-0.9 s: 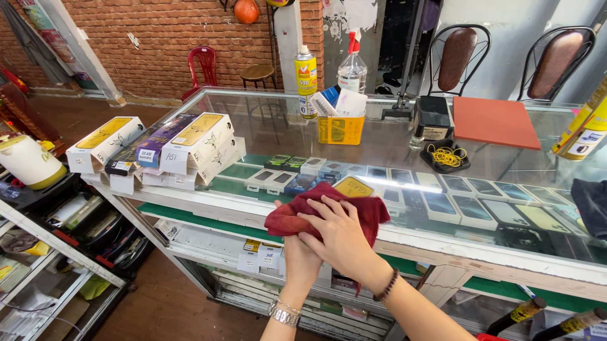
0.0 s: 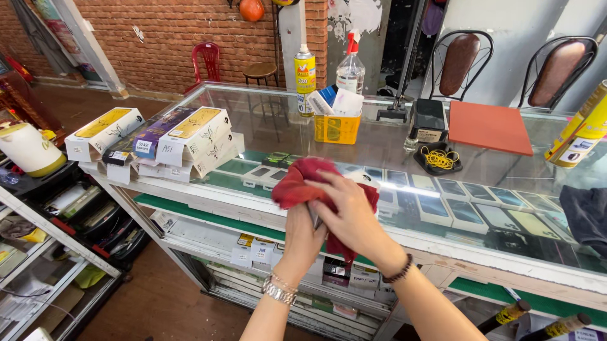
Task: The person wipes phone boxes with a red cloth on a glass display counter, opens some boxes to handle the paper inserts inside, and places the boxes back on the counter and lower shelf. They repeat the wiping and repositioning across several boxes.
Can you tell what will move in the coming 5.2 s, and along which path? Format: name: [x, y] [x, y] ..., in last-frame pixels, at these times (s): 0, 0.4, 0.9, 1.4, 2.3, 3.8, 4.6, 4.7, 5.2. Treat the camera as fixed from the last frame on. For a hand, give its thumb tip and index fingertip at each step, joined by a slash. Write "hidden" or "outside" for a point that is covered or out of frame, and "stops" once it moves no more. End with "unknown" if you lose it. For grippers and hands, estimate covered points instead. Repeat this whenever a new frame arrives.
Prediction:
red cloth: [318, 189] [337, 179] [337, 193] [344, 190] [354, 193] [352, 199] [392, 188] [413, 188] [451, 203]
white box with yellow label: [349, 189] [327, 209] [352, 186] [329, 234] [333, 217] [373, 223] [348, 215] [347, 215] [339, 217]
left hand: [331, 214]/[303, 181] [333, 216]/[299, 187] [309, 207]/[311, 202] [313, 223]/[325, 218] [296, 219]/[304, 217] [359, 251]/[322, 202] [327, 226]/[333, 223] [314, 227]/[337, 229] [313, 218]/[349, 215]
right hand: [319, 206]/[315, 183] [325, 207]/[325, 188] [326, 227]/[328, 205] [338, 233]/[338, 213] [349, 186]/[350, 170] [343, 239]/[336, 211] [392, 176]/[394, 169] [410, 174]/[422, 161] [359, 203]/[350, 190]

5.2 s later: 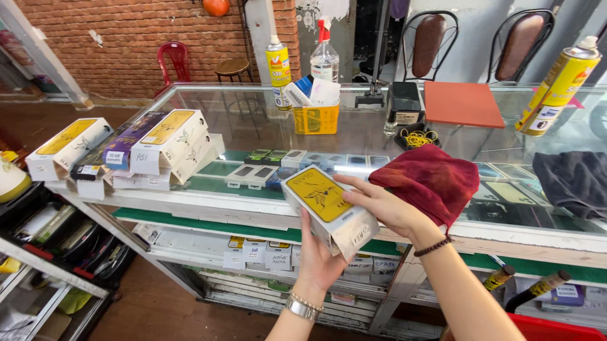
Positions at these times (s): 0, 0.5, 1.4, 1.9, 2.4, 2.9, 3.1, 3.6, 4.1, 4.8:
white box with yellow label: [328, 208] [350, 175] [295, 173] stops
stack of cream paper inserts: hidden hidden [388, 194] [348, 196] [366, 226] [363, 215] [375, 209] [361, 210] [364, 175] [370, 181]
left hand: [303, 212]/[338, 204] [355, 210]/[351, 181] [271, 156]/[262, 148] [342, 191]/[352, 182] [354, 226]/[387, 221] [349, 222]/[354, 214] [342, 215]/[350, 209] [339, 203]/[351, 204] [341, 166]/[346, 156] [367, 191]/[346, 165]
right hand: [346, 192]/[336, 180] [386, 207]/[354, 198] [410, 205]/[420, 198] [382, 213]/[377, 201] [382, 191]/[386, 169] [387, 216]/[384, 207] [396, 212]/[392, 205] [378, 214]/[375, 201] [368, 185]/[377, 165] [371, 203]/[377, 180]

